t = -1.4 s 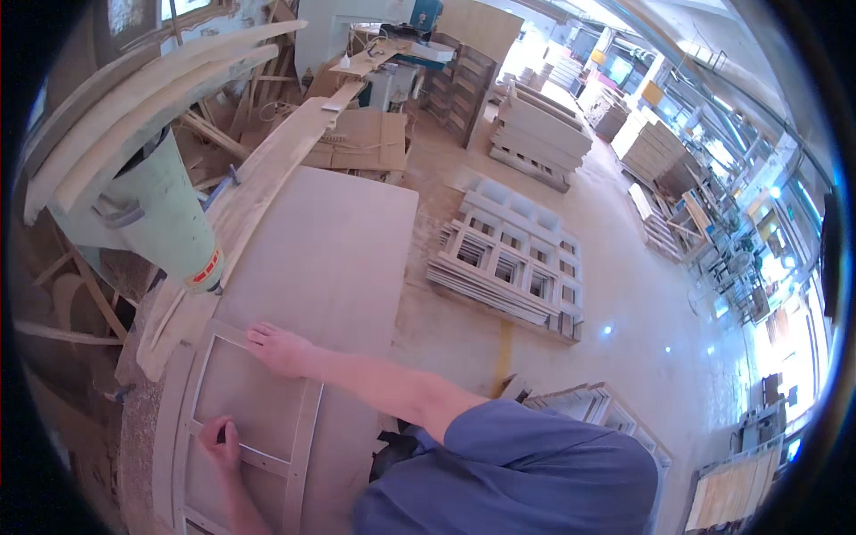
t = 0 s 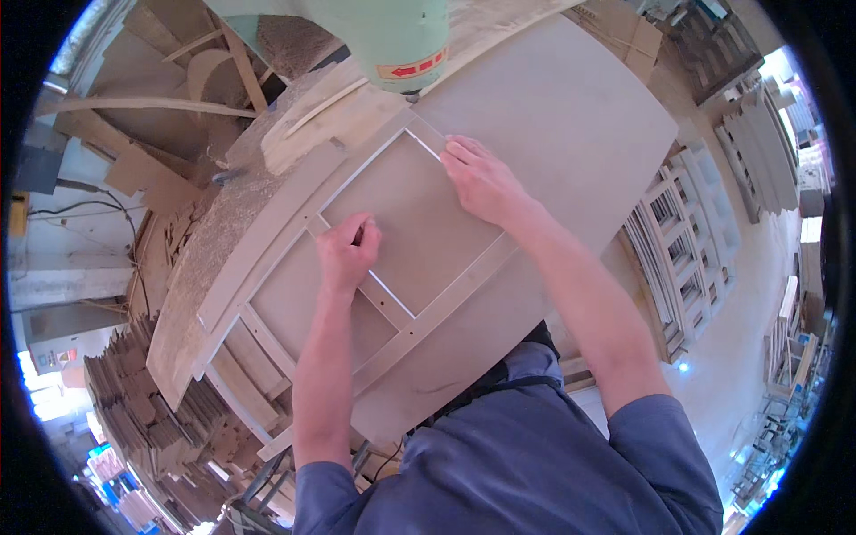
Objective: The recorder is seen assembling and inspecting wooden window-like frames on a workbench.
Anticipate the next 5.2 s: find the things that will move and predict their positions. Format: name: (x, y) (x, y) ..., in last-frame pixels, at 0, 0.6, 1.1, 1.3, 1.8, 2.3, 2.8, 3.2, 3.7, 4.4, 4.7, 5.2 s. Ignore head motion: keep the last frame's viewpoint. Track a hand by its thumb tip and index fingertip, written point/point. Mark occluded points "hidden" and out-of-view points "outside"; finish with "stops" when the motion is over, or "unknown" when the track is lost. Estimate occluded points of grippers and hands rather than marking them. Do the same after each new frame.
wooden frame with three openings: (316, 310) (318, 309) (319, 303) (323, 307) (341, 279) (300, 330) (341, 280) (377, 257) (386, 256) (379, 246) (392, 237) (424, 208)
left hand: (373, 222)/(373, 218) (374, 219)/(372, 213) (377, 218)/(375, 213) (384, 216)/(384, 213) (410, 182)/(409, 183) (344, 247)/(345, 240) (397, 198)/(397, 191) (426, 171)/(422, 173) (429, 149)/(429, 146) (344, 268)/(344, 262) (351, 260)/(352, 255) (387, 230)/(388, 229)
right hand: (460, 172)/(450, 159) (465, 169)/(453, 156) (466, 166)/(454, 155) (474, 163)/(462, 151) (498, 138)/(484, 122) (437, 199)/(422, 179) (486, 158)/(475, 142) (514, 139)/(509, 123) (435, 241)/(440, 225) (438, 228)/(440, 218) (447, 223)/(450, 213) (484, 191)/(488, 186)

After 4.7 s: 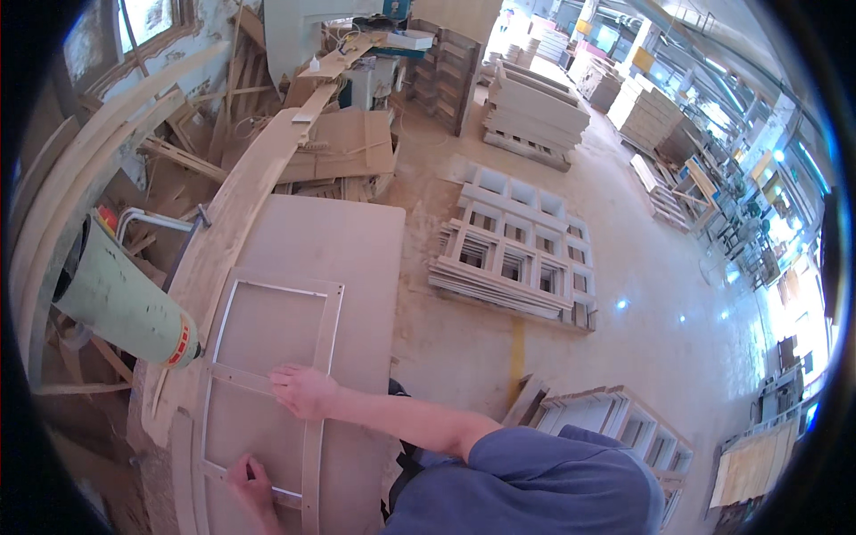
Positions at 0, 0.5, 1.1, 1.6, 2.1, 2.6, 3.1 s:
wooden frame with three openings: (261, 432) (263, 401) (269, 342) (280, 319) (274, 321) (276, 302) (282, 278)
left hand: (251, 463)/(249, 459) (254, 430)/(254, 429) (268, 360)/(266, 364) (272, 331)/(271, 337) (262, 454)/(258, 447) (266, 433)/(266, 437) (273, 394)/(272, 402)
right hand: (283, 402)/(281, 394) (289, 366)/(290, 360) (306, 302)/(305, 299) (302, 387)/(296, 378) (288, 390)/(287, 385) (289, 370)/(288, 364) (299, 333)/(296, 327)

